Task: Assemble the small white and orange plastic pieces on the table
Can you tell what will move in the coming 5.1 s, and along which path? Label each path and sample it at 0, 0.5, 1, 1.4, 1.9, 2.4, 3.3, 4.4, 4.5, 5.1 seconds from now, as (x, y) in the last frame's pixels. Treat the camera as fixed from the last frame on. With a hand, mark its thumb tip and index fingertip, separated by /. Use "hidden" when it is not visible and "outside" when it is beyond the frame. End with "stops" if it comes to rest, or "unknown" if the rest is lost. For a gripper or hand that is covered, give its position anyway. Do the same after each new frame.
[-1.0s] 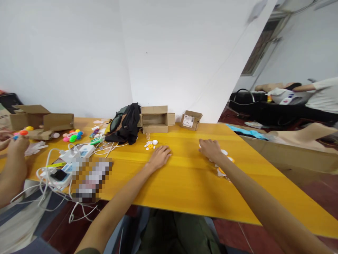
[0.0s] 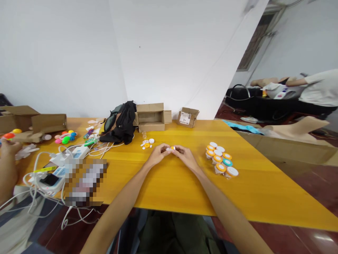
left hand: (172, 151)/(171, 149) (171, 147)/(169, 152) (171, 148)/(169, 151) (171, 149)/(169, 152) (175, 159)/(173, 155) (174, 161)/(174, 152) (172, 158)/(171, 148) stops
right hand: (170, 151)/(169, 150) (168, 154)/(169, 148) (167, 153)/(170, 150) (167, 156)/(171, 152) (169, 156)/(171, 155) (169, 158)/(170, 155) (168, 153)/(166, 148) (168, 152)/(166, 150) (166, 152)/(166, 149) (164, 148)/(166, 150)

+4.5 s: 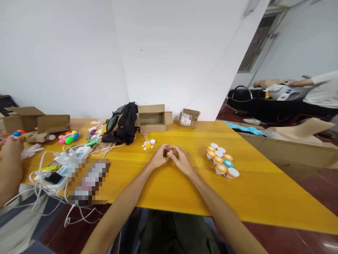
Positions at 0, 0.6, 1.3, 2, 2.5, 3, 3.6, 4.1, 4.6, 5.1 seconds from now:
left hand: (171, 159)/(171, 147) (171, 159)/(170, 146) (173, 153)/(170, 151) (164, 144)/(164, 150) (164, 142)/(163, 148) (165, 144)/(165, 150) (171, 150)/(167, 149) (174, 154)/(169, 150) (175, 156)/(170, 151) (175, 156)/(170, 151)

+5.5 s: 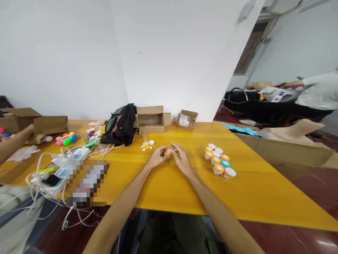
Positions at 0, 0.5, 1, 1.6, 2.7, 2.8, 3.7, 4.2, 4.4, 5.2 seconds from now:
small clear plastic cup: (171, 151) (172, 149) (169, 144) (168, 140) stops
left hand: (173, 158)/(169, 152) (168, 158)/(169, 153) (167, 157)/(170, 154) (170, 155)/(169, 154) (168, 153)/(167, 152) (169, 152)/(167, 151) (170, 151)/(169, 152) (169, 150)/(168, 154) (168, 149)/(168, 152) (171, 151)/(171, 153)
right hand: (171, 149)/(167, 144) (172, 152)/(169, 148) (168, 146)/(166, 142) (168, 142)/(166, 138) (171, 156)/(165, 148) (168, 159)/(164, 149) (167, 154)/(166, 151) stops

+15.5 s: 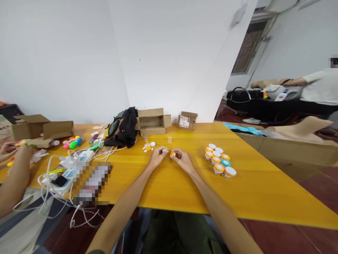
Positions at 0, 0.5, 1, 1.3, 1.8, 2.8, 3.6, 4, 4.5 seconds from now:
orange and white plastic cap: (173, 154) (177, 153) (177, 154) (181, 153) stops
right hand: (169, 155)/(170, 153) (176, 154)/(175, 153) (177, 148)/(176, 150) (173, 151)/(172, 152) (171, 152)/(169, 153) (173, 151)/(169, 155) (173, 150)/(173, 159) stops

